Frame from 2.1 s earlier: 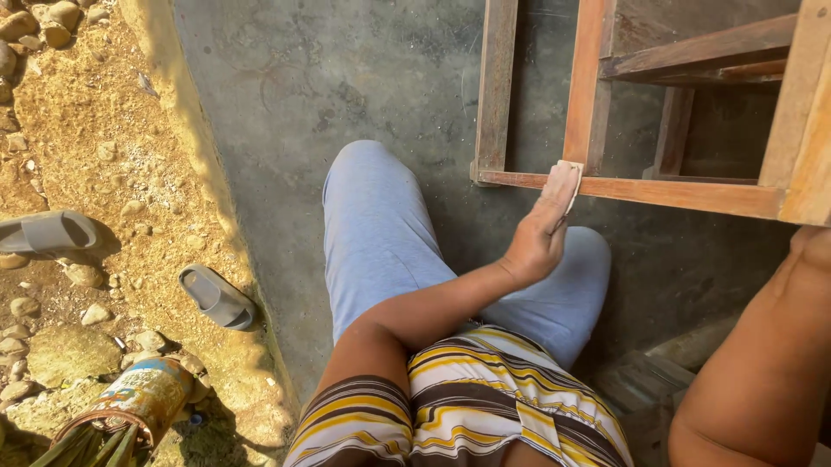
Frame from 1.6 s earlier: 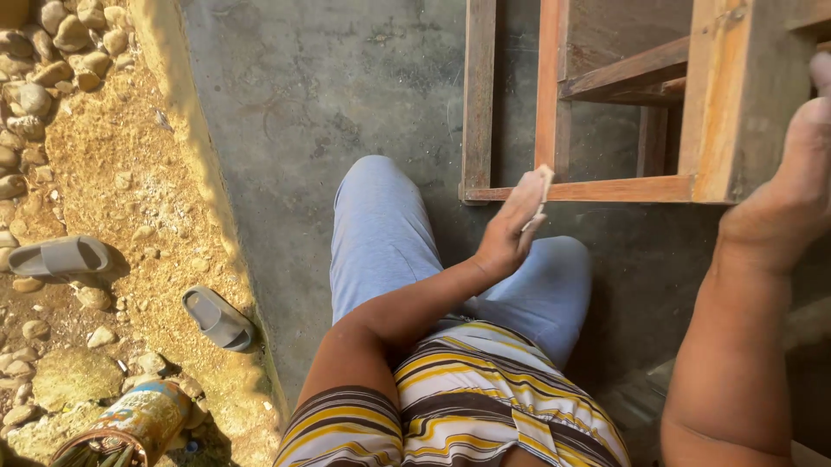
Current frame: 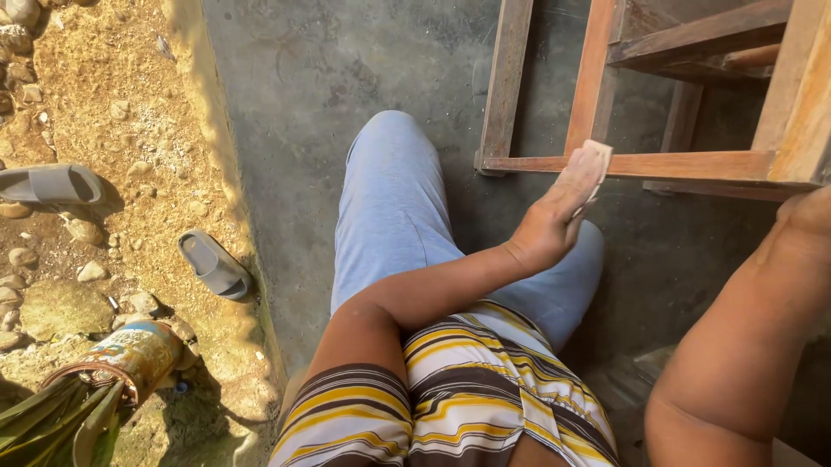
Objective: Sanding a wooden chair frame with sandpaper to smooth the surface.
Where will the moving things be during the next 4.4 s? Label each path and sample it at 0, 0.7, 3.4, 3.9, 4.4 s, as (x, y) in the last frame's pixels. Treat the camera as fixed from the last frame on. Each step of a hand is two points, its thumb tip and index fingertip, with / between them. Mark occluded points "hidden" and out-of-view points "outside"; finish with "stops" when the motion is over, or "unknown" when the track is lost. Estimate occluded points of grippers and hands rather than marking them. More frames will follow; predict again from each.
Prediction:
worn folded sandpaper: (593, 166) (677, 176) (503, 159) (538, 165) (598, 180)
left hand: (600, 197)/(609, 162) (663, 219)/(682, 171) (506, 177)/(511, 148) (543, 189)/(551, 155) (610, 219)/(624, 173)

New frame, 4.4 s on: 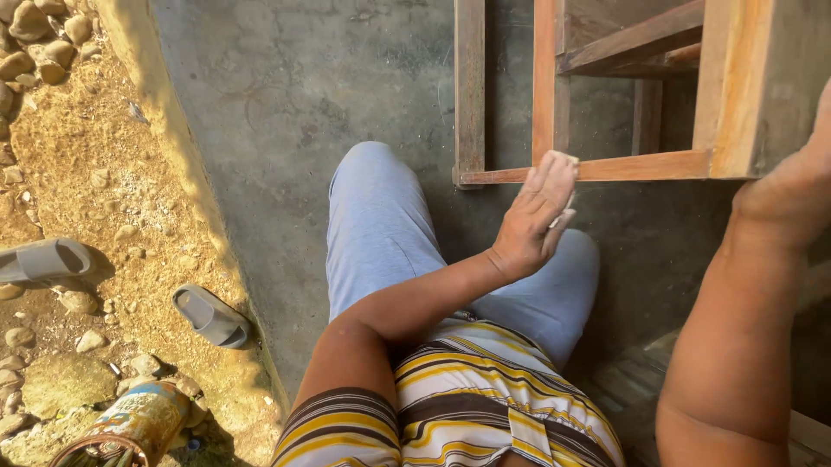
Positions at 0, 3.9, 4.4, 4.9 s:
worn folded sandpaper: (565, 175) (561, 150) (604, 153) (624, 161)
left hand: (583, 210)/(588, 166) (561, 186)/(561, 145) (596, 197)/(600, 152) (608, 207)/(630, 170)

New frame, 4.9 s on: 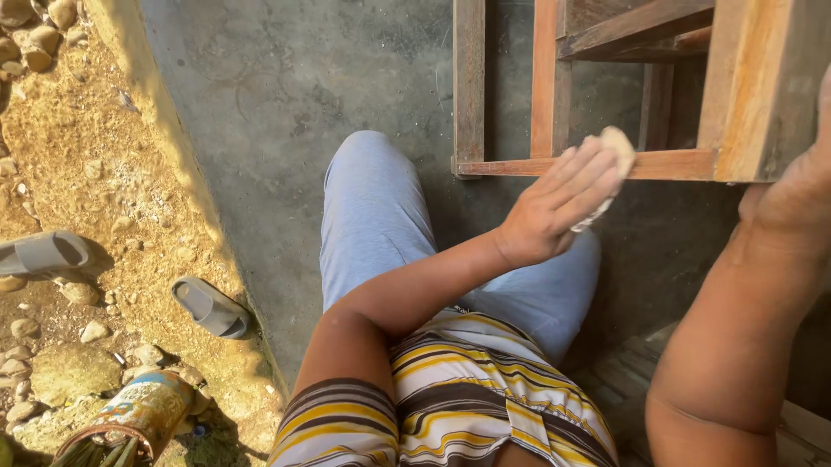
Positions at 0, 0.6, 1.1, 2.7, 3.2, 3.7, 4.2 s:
worn folded sandpaper: (613, 162) (558, 159) hidden (512, 143) (518, 147) (495, 182) (468, 238)
left hand: (599, 207)/(618, 170) (550, 188)/(562, 152) outside/(662, 13) (510, 152)/(516, 128) (517, 147)/(502, 140) (467, 167)/(475, 172) (441, 263)/(449, 197)
right hand: outside/(829, 39) (800, 65)/(800, 4) (773, 55)/outside unknown

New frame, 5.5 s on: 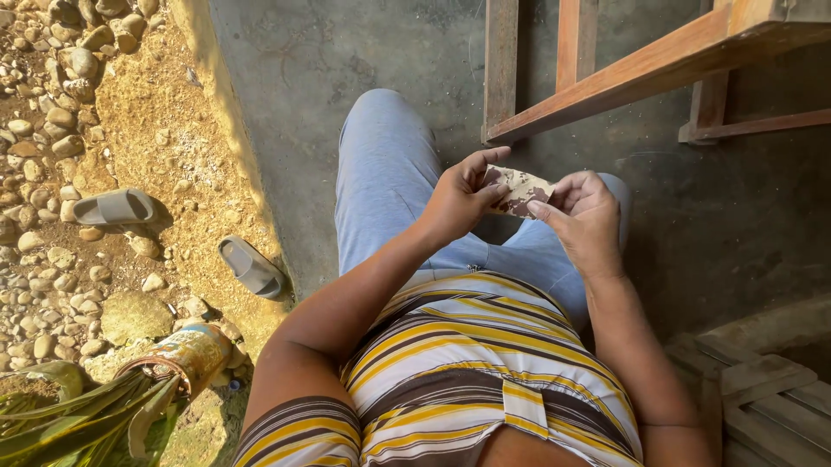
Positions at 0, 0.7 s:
worn folded sandpaper: (517, 192) (542, 193)
left hand: (506, 187)/(511, 147) (539, 182)/(540, 175)
right hand: (528, 206)/(555, 187) (578, 159)/(569, 157)

